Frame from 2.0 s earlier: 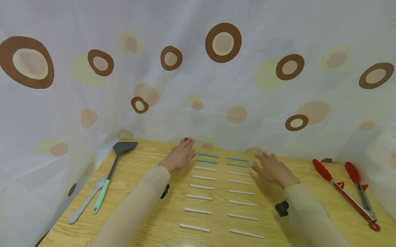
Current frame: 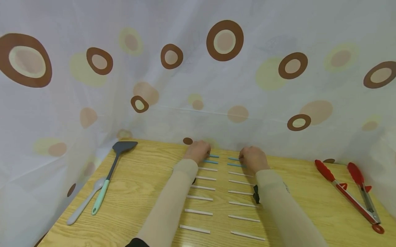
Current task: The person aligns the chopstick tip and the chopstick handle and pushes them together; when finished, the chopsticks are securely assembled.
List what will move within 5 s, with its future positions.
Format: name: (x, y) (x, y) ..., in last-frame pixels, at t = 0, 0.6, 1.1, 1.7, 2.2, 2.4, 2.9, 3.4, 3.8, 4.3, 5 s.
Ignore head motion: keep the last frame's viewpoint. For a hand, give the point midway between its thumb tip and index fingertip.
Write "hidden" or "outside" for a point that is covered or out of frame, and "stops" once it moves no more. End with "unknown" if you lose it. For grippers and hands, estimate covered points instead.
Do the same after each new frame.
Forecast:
blue chopstick handle: (211, 156) (211, 147) (208, 149) (215, 156) (216, 155) (216, 155) (216, 156) (217, 156) (218, 157) (218, 156) (214, 166)
blue chopstick tip: (237, 159) (240, 153) (242, 153) (236, 158) (235, 157) (235, 158) (234, 159) (235, 158) (235, 158) (234, 158) (229, 163)
left hand: (213, 154) (212, 148) (210, 149) (217, 156) (218, 155) (217, 155) (218, 156) (220, 157) (221, 157) (221, 155) (214, 167)
right hand: (243, 159) (247, 155) (248, 153) (243, 159) (242, 160) (242, 160) (242, 160) (242, 159) (242, 160) (240, 159) (235, 164)

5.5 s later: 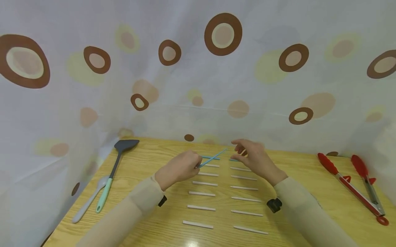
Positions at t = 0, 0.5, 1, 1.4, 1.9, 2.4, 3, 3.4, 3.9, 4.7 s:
blue chopstick handle: (204, 164) (178, 173) (163, 180) (151, 184) (144, 185) stops
blue chopstick tip: (220, 153) (188, 157) (173, 161) (160, 164) (153, 164) stops
left hand: (202, 169) (184, 169) (170, 173) (159, 176) (153, 176) (151, 177) (172, 167) (197, 159) (213, 153) (216, 158)
right hand: (234, 150) (237, 155) (240, 158) (239, 159) stops

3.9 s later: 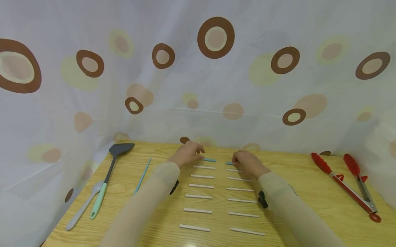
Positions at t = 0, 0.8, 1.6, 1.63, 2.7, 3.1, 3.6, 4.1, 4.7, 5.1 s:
blue chopstick handle: (207, 160) (208, 161) (205, 157) (205, 156) (211, 152) (213, 153) (214, 155) (214, 155) (215, 155) (215, 159)
blue chopstick tip: (233, 163) (233, 164) (233, 160) (233, 159) (232, 154) (229, 155) (228, 155) stops
left hand: (209, 155) (212, 160) (207, 155) (207, 154) (215, 153) (216, 153) (217, 155) (218, 155) (218, 154) (218, 159)

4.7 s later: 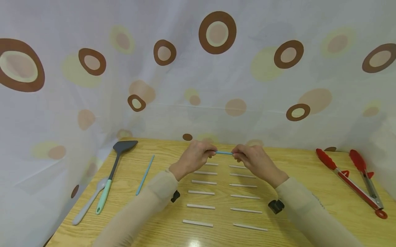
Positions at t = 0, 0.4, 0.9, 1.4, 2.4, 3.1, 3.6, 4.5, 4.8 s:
blue chopstick handle: (217, 152) (217, 156) (212, 162) (181, 179) (150, 190) (150, 187) (152, 183) stops
blue chopstick tip: (230, 154) (229, 155) (224, 155) (190, 156) (158, 168) (157, 165) stops
left hand: (221, 151) (220, 156) (215, 163) (187, 170) (159, 180) (160, 176) (167, 170) (213, 161) (215, 163)
right hand: (236, 155) (235, 155) (228, 155) (239, 156) (239, 164) stops

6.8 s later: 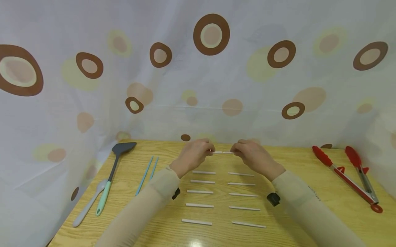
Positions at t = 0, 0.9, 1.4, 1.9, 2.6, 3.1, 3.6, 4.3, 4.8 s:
white chopstick handle: (214, 152) (214, 154) (215, 155) (213, 156) (204, 162) (179, 179) (163, 184) (158, 185) (157, 186)
white chopstick tip: (229, 152) (227, 153) (227, 155) (224, 156) (216, 158) (192, 157) (170, 164) (163, 165) (161, 166)
left hand: (218, 152) (218, 154) (218, 154) (215, 156) (208, 163) (188, 173) (169, 180) (166, 178) (165, 179)
right hand: (236, 152) (235, 153) (234, 154) (231, 155) (224, 155) (235, 161) (239, 168) (240, 170) (240, 171)

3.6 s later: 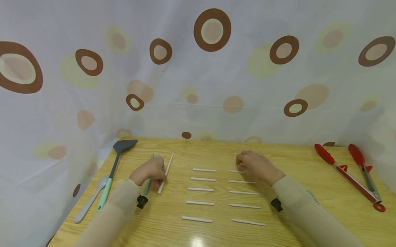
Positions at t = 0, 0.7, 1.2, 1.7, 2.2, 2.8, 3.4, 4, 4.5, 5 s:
white chopstick handle: (163, 183) (158, 183) (157, 184) (155, 175) (155, 175) (155, 175) (155, 175) hidden hidden hidden
white chopstick tip: (170, 162) (164, 163) stops
white chopstick handle: (204, 169) (204, 169) (204, 169) (204, 169) (204, 169) (206, 170) (203, 159) (206, 152) (208, 153) (210, 153)
white chopstick tip: (238, 171) (238, 171) (238, 171) (238, 171) (231, 170) (232, 166) (238, 161) (231, 152) (227, 152) (225, 153)
left hand: (169, 178) (167, 176) (165, 177) (182, 167) (210, 165) (211, 168) (209, 160) (213, 153) stops
right hand: (240, 166) (241, 168) (241, 169) (241, 170) (240, 168) (242, 164) (245, 160) (238, 154) (235, 153) (233, 154)

